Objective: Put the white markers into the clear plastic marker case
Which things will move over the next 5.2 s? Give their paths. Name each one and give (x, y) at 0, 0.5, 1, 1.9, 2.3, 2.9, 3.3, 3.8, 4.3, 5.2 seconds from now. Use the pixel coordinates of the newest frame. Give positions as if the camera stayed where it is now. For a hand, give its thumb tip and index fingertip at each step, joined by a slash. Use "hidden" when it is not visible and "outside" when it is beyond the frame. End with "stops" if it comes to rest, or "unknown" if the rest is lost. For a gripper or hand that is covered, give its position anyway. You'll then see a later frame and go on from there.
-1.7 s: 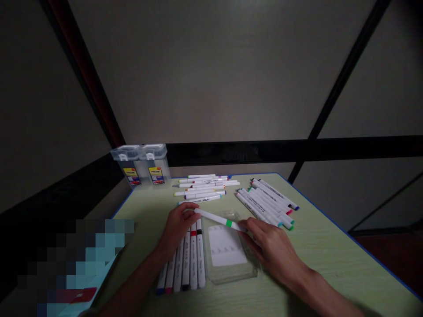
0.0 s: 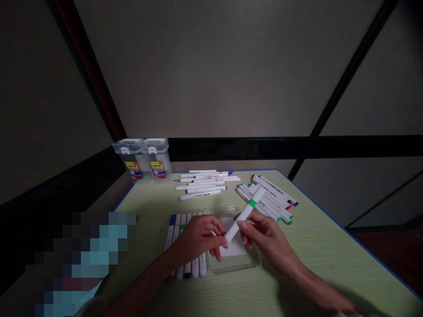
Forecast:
white marker with green band: (243, 216) (236, 225) (230, 233) (215, 233) (214, 237) (213, 239) stops
left hand: (230, 244)/(224, 236) (223, 228)/(220, 229) (214, 212)/(211, 206) (205, 205)/(201, 204) (203, 206)/(206, 207) (197, 214)/(208, 213) (199, 216)/(209, 215) (199, 217)/(210, 212) stops
right hand: (238, 222)/(238, 228) (233, 226)/(233, 236) (228, 239)/(235, 245) (225, 268)/(213, 252) (221, 283)/(210, 258) (214, 279)/(209, 254) (214, 282)/(209, 254) (215, 276)/(209, 255) (215, 280)/(211, 264) (214, 280)/(211, 265)

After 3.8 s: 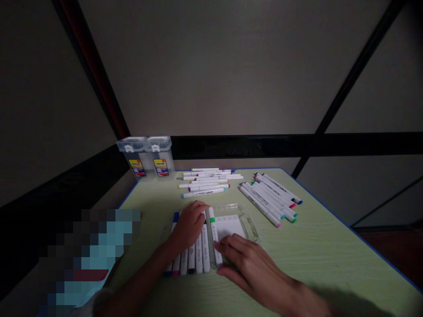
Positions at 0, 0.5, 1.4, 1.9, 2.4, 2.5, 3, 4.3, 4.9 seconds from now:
left hand: (202, 215)/(213, 210) (202, 215)/(214, 208) (202, 217)/(215, 210) (203, 217)/(216, 210) (203, 217)/(216, 211) (203, 217)/(216, 211) (203, 218)/(214, 213) (191, 207)/(193, 195) (193, 207)/(200, 205)
right hand: (218, 272)/(213, 251) (219, 276)/(215, 261) (218, 276)/(215, 261) (219, 280)/(214, 259) (218, 278)/(214, 261) (218, 278)/(213, 260) (218, 277)/(214, 266) stops

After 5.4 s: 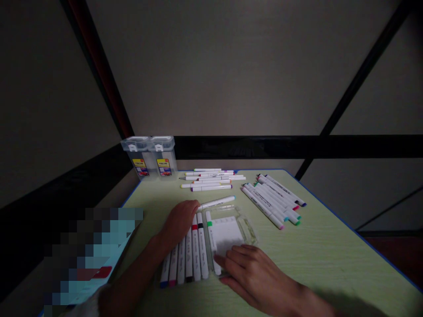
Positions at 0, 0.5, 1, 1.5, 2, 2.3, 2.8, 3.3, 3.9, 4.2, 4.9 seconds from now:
white marker with cyan ends: (213, 203) (215, 208) (215, 207) (214, 206) (213, 205) (213, 201) (217, 211) (220, 210) (223, 214) stops
left hand: (197, 207)/(200, 211) (197, 208)/(204, 210) (200, 210)/(205, 208) (199, 210)/(205, 208) (197, 209)/(205, 207) (197, 207)/(204, 202) (203, 211)/(207, 209) (204, 213)/(206, 208) (207, 215)/(208, 209) stops
right hand: (223, 280)/(215, 265) (223, 280)/(216, 268) (223, 280)/(215, 266) (223, 280)/(214, 266) (223, 285)/(215, 266) (223, 284)/(218, 265) (248, 228)/(241, 221) (247, 223)/(239, 211) (245, 222)/(242, 217) stops

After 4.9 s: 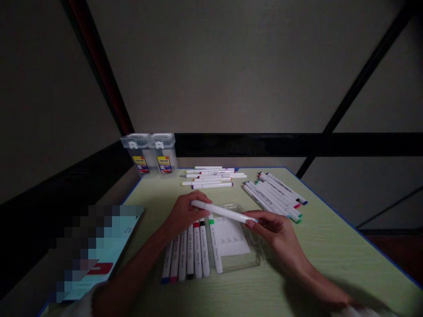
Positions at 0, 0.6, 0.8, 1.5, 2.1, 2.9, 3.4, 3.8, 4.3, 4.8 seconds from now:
white marker with cyan ends: (223, 211) (222, 210) (221, 209) (221, 210) (219, 223) (221, 235) (221, 237) (221, 238) (221, 237) (220, 234)
left hand: (209, 214)/(211, 207) (209, 210)/(208, 200) (208, 205)/(202, 189) (200, 192)/(194, 192) (202, 196)/(202, 193) (207, 209)/(213, 198) (206, 213)/(215, 203) (207, 214)/(215, 204) stops
right hand: (245, 222)/(242, 217) (244, 222)/(242, 217) (242, 224)/(239, 220) (242, 230)/(239, 225) (234, 261)/(226, 247) (231, 283)/(223, 263) (229, 282)/(223, 263) (228, 284)/(220, 265) (225, 281)/(221, 268) (226, 277)/(221, 265)

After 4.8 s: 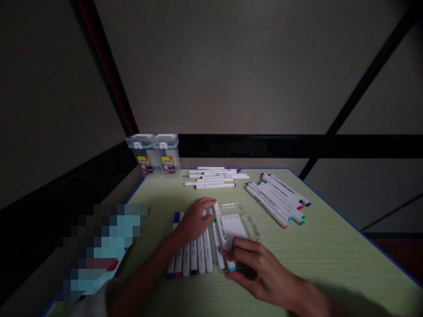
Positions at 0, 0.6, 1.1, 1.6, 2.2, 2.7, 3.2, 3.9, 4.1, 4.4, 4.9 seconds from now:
white marker with cyan ends: (223, 234) (222, 233) (221, 235) (222, 233) (232, 234) (249, 266) (252, 269) (246, 255) (235, 221) (246, 200) (256, 205)
left hand: (210, 216)/(218, 203) (210, 216)/(218, 203) (210, 213)/(217, 204) (208, 212)/(216, 204) (211, 213)/(219, 205) (222, 228)/(233, 219) (221, 232)/(237, 221) (219, 223)/(229, 218) (213, 216)/(221, 212) stops
right hand: (229, 276)/(224, 265) (227, 276)/(223, 263) (226, 275)/(219, 262) (232, 271)/(225, 258) (244, 262)/(239, 256) (251, 256)/(239, 249) (242, 252)/(231, 240) (248, 249)/(235, 229) (250, 234)/(241, 219) (261, 219)/(251, 201) (273, 219)/(253, 202)

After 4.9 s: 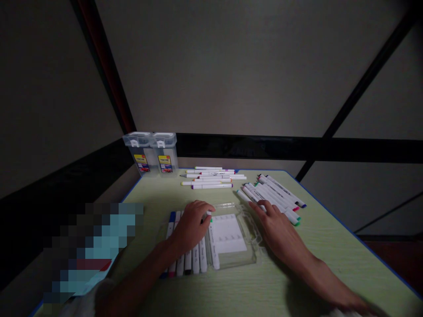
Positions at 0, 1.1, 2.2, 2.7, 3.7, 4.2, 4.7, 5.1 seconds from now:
white marker with cyan ends: (252, 205) (248, 202) (261, 212) stops
white marker with dark purple ends: (212, 187) (212, 187) (212, 187) (212, 187) (212, 187) (212, 187) (213, 186) (216, 198)
clear plastic marker case: (208, 238) (208, 238) (208, 238) (207, 238) (207, 231) stops
left hand: (208, 216)/(215, 214) (209, 217)/(216, 217) (210, 219)/(216, 218) (209, 217)/(216, 216) (210, 211)/(209, 195) (206, 202)/(207, 189) (202, 200)/(204, 189) (204, 200)/(206, 197)
right hand: (269, 220)/(250, 203) (263, 221)/(248, 205) (259, 217)/(251, 209) (248, 231)/(241, 234) (225, 257)/(230, 265) (226, 254)/(231, 262) stops

